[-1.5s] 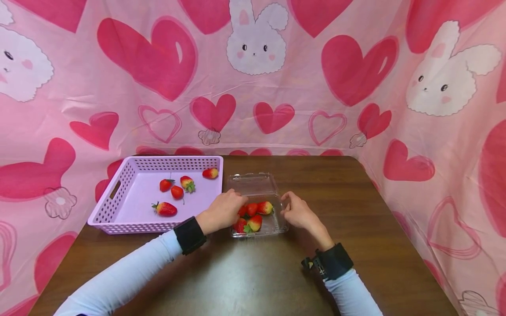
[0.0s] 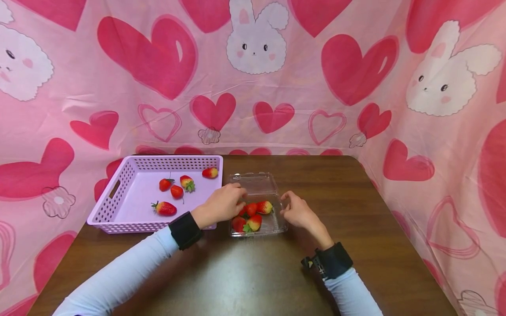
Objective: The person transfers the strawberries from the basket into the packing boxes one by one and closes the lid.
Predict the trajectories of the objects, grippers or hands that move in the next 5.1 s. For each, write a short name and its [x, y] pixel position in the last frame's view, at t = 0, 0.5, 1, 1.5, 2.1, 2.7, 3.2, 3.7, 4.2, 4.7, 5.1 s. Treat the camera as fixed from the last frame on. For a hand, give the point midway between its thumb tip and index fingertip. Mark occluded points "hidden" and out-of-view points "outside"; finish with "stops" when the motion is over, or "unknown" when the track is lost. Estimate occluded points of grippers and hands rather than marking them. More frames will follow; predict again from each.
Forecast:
left hand: [245, 204] [238, 194] [227, 184] [218, 176] [212, 172] [208, 171] [211, 171] [213, 173] stops

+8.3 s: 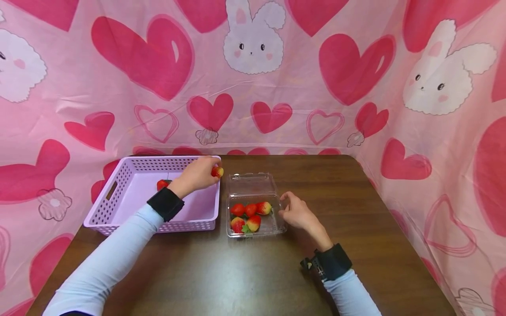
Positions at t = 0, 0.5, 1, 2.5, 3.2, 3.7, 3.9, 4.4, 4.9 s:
red strawberry with yellow top: [217, 172] [225, 175] [231, 181] [248, 202] [256, 210] [261, 216] [262, 219] [266, 221] [268, 223]
left hand: [218, 174] [227, 178] [233, 183] [250, 206] [260, 215] [264, 222] [266, 224] [270, 227] [272, 227]

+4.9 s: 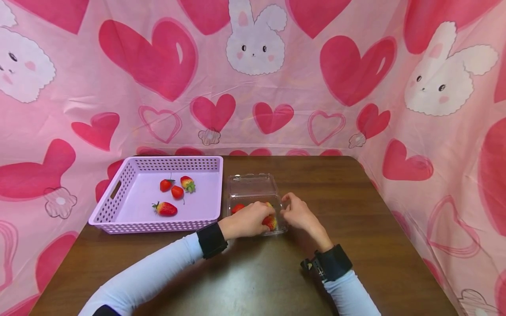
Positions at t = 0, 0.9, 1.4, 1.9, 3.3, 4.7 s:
left hand: [273, 227] [275, 229] [274, 229] [269, 225] [252, 220] [185, 203]

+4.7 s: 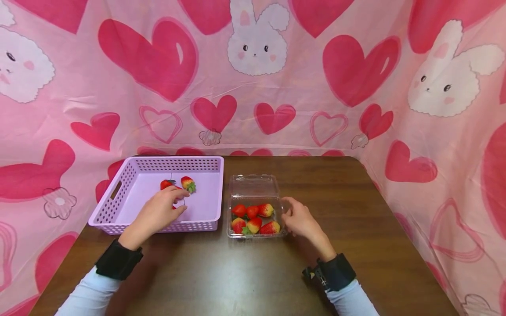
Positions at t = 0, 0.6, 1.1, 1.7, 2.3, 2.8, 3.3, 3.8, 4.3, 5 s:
large dark red strawberry: [168, 209] [168, 209] [168, 209] [171, 210] [172, 209] [172, 208] [171, 201] [176, 198] [182, 197] [196, 198]
left hand: [185, 204] [175, 206] [171, 210] [170, 212] [170, 214] [169, 212] [170, 204] [174, 200] [181, 200] [194, 200]

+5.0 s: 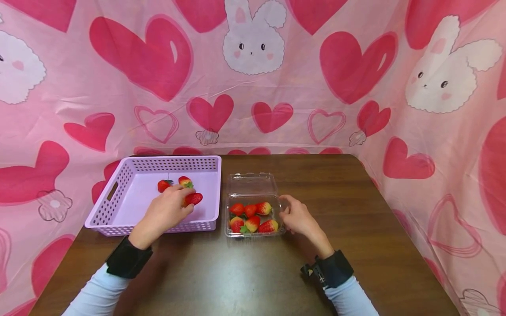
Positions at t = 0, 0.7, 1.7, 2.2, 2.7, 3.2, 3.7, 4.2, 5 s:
large dark red strawberry: [193, 198] [206, 198] [221, 199] [230, 199] [238, 206] [249, 209] [258, 212] [263, 214] [269, 215]
left hand: [191, 200] [205, 200] [222, 201] [231, 202] [239, 209] [250, 212] [259, 216] [264, 218] [268, 219]

